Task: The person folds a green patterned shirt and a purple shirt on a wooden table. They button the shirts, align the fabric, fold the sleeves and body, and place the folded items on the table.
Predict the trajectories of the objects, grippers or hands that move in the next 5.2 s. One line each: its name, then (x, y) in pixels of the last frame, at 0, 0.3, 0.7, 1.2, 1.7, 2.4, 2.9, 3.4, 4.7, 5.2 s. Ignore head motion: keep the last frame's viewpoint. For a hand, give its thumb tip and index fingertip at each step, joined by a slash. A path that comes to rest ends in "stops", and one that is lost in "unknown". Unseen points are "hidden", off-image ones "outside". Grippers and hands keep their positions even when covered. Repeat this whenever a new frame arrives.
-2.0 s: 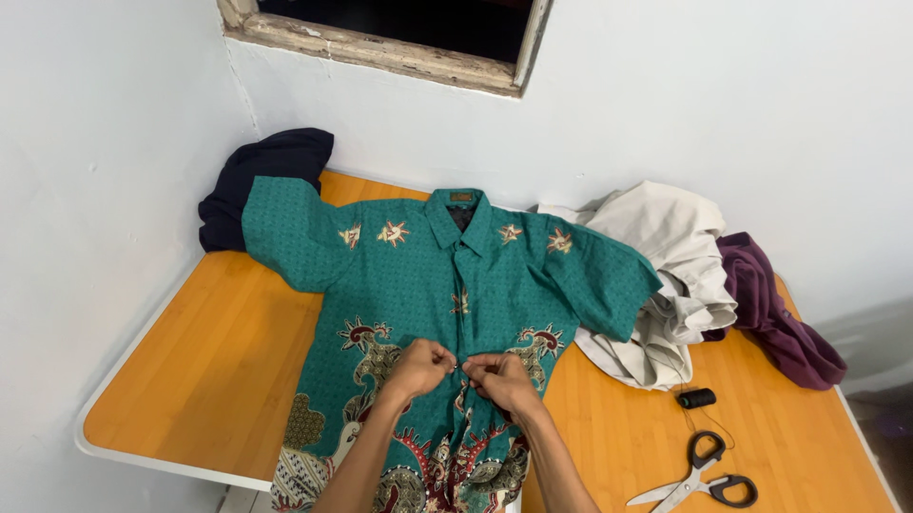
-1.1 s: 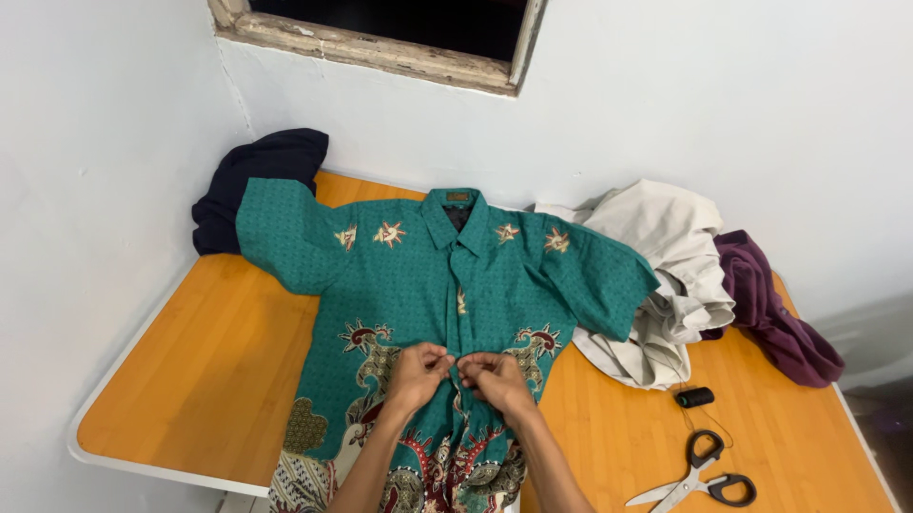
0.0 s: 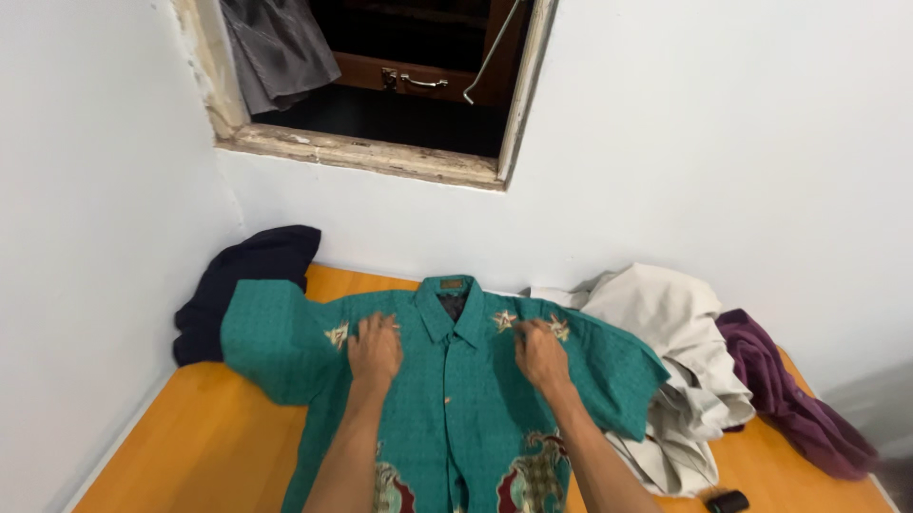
green patterned shirt: (449, 396) (448, 386) (446, 383) (445, 362) (597, 462) (545, 439) (514, 447) (502, 458) (551, 436) (540, 438)
left hand: (398, 335)/(392, 316) (378, 319)/(367, 289) (367, 293)/(361, 290) (286, 215)/(281, 210) (657, 307)/(629, 257) (605, 287)/(578, 284) (589, 299)/(563, 299) (578, 343)/(569, 330) (506, 507)/(501, 493) (387, 369)/(385, 360)
right hand: (519, 335)/(517, 325) (522, 308)/(522, 289) (527, 312)/(530, 307) (678, 259)/(666, 251) (665, 288)/(649, 297) (690, 292)/(665, 270) (621, 383)/(601, 340) (553, 406)/(552, 353) (654, 313)/(653, 300) (658, 343)/(660, 324)

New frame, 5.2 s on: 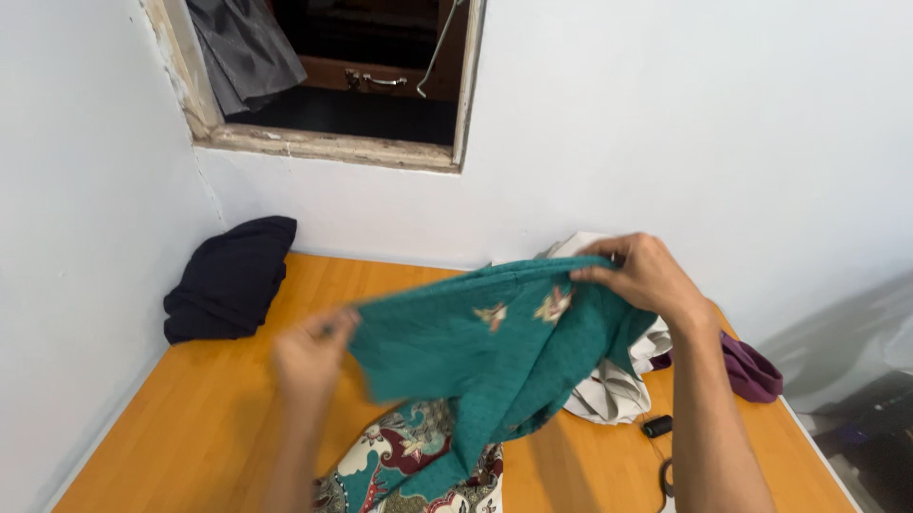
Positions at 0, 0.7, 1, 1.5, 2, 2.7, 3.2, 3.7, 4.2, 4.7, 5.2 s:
green patterned shirt: (485, 363) (449, 366) (457, 378) (537, 346) (569, 359) (557, 328) (573, 278) (606, 317) (607, 310) (618, 311) (589, 348)
left hand: (351, 318)/(349, 312) (400, 241)/(401, 210) (490, 251)/(496, 214) (507, 459)/(492, 429) (543, 315)/(550, 303) (549, 436)/(530, 425) (411, 299)/(402, 288) (470, 458)/(466, 438) (378, 399)/(362, 372) (379, 453)/(379, 431) (421, 466)/(418, 458)
right hand: (577, 275)/(580, 261) (538, 370)/(542, 296) (489, 273)/(490, 256) (661, 192)/(661, 187) (712, 202)/(699, 207) (659, 170)/(650, 177) (767, 144)/(766, 141) (754, 138)/(762, 145) (823, 148)/(821, 147) (807, 178)/(805, 180) (767, 206)/(775, 205)

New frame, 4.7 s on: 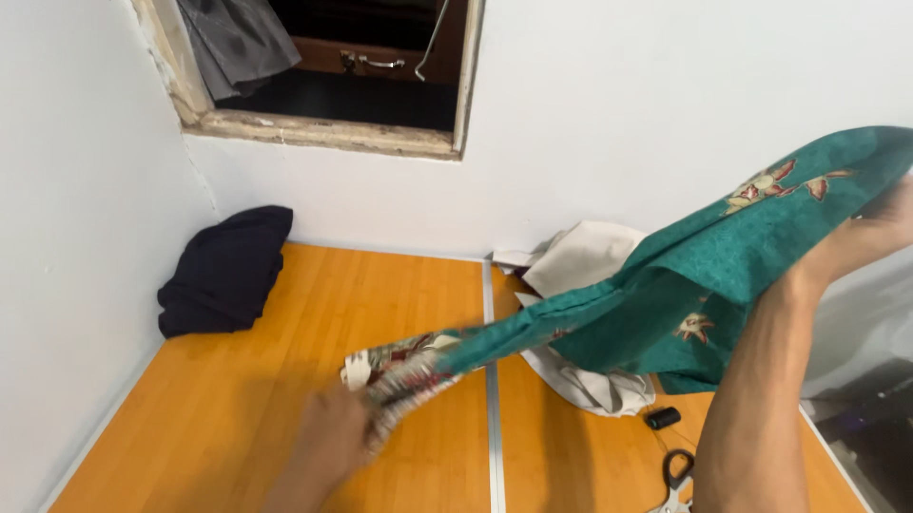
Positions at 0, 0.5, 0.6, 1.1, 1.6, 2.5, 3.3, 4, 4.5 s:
green patterned shirt: (628, 299) (596, 337) (596, 337) (593, 339) (588, 340) (597, 340) (609, 322) (480, 318) (379, 432)
left hand: (383, 438)/(383, 417) (425, 451)/(421, 444) (444, 447)/(439, 432) (446, 440)/(448, 433) (439, 438)/(437, 420) (448, 449)/(450, 446) (348, 299)/(343, 293) (255, 341)/(252, 319) (359, 463)/(366, 426)
right hand: (828, 164)/(826, 166) (784, 193)/(792, 193) (786, 199)/(790, 194) (819, 209)/(798, 196) (813, 216)/(795, 197) (828, 217)/(802, 214) (858, 209)/(824, 209) (759, 324)/(750, 320) outside

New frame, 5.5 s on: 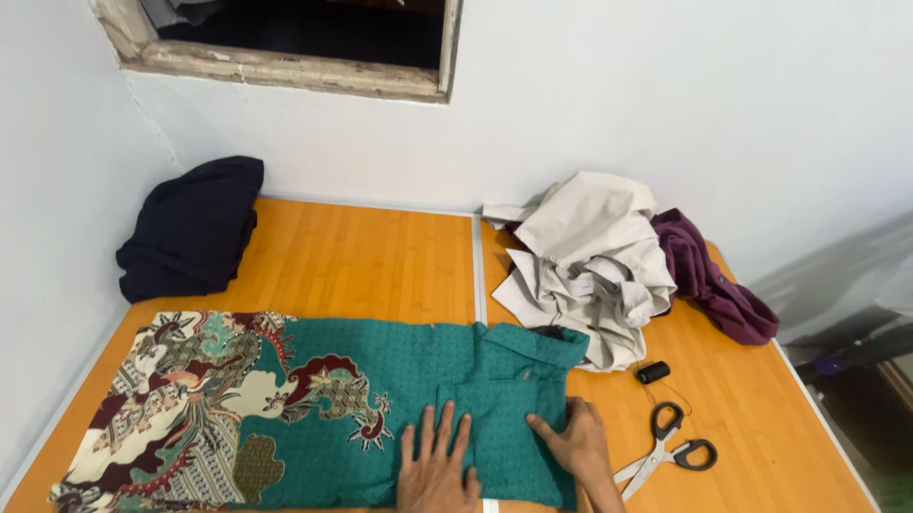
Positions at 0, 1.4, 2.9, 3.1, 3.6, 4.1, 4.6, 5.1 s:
green patterned shirt: (342, 410) (328, 411) (422, 400) (412, 402) (403, 396) (401, 362) (342, 268) (310, 248)
left hand: (476, 464)/(467, 406) (373, 382)/(363, 368) (411, 335)/(423, 329) (350, 356)/(343, 362) (371, 421)/(309, 429) (358, 387)/(316, 374) (270, 255)/(243, 238) (296, 236)/(251, 216)
right hand: (536, 418)/(568, 404) (480, 386)/(485, 390) (440, 406)/(422, 373) (463, 380)/(475, 362) (424, 354)/(457, 348) (407, 326)/(406, 332) (333, 216)/(332, 217) (327, 204)/(354, 181)

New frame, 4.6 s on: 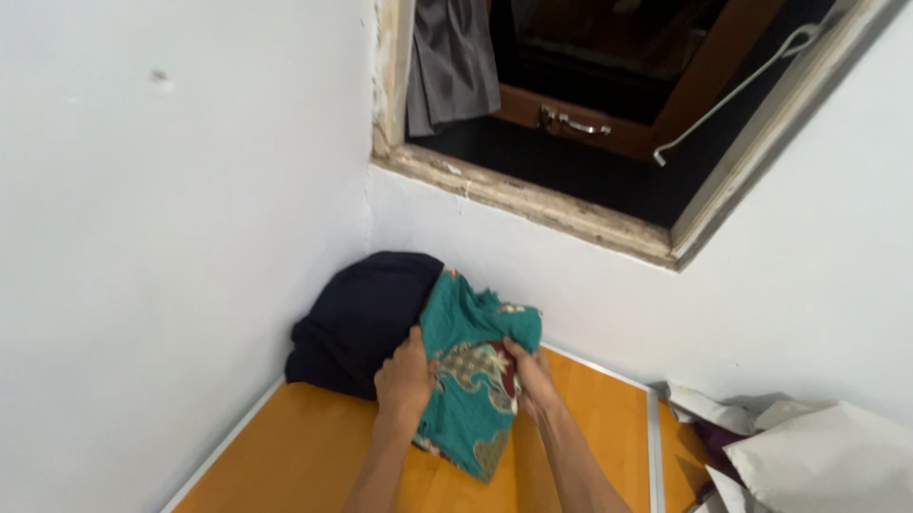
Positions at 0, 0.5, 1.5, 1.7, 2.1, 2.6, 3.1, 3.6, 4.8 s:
green patterned shirt: (474, 370) (451, 336) (441, 332) stops
purple shirt: (718, 445) (718, 445) (718, 445) (718, 445) outside outside outside outside outside
left hand: (434, 359)/(415, 331) (469, 352)/(434, 314) outside outside outside outside/(888, 504) outside outside/(853, 479) outside
right hand: (506, 337)/(500, 332) (501, 319)/(533, 302) outside outside outside outside outside outside outside

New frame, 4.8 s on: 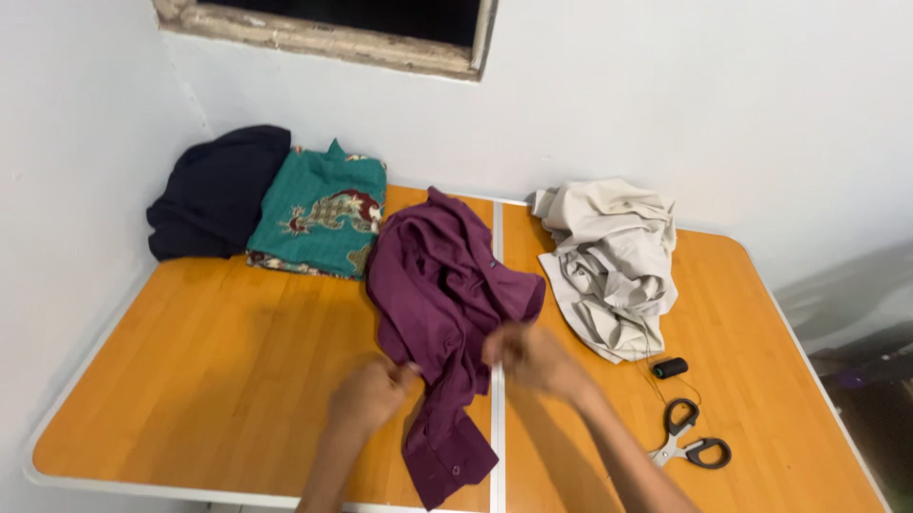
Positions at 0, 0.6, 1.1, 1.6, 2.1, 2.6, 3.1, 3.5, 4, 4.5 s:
purple shirt: (445, 313) (431, 305) (430, 296) (430, 297) (432, 294) (432, 298) (434, 299) (432, 298) (439, 301) (451, 307)
left hand: (417, 367)/(398, 375) (467, 396)/(454, 375) (465, 382)/(456, 376) (455, 370)/(453, 377) (455, 365)/(458, 370) (463, 371)/(456, 375) (461, 371)/(457, 379) (453, 369)/(454, 383) (415, 332)/(406, 331) (479, 387)/(488, 374)
right hand: (501, 358)/(492, 357) (474, 369)/(470, 364) (480, 370)/(476, 372) (473, 374)/(475, 364) (471, 366)/(486, 340) (469, 371)/(480, 347) (470, 375)/(480, 351) (468, 375)/(477, 351) (517, 343)/(504, 347) (520, 328)/(532, 296)

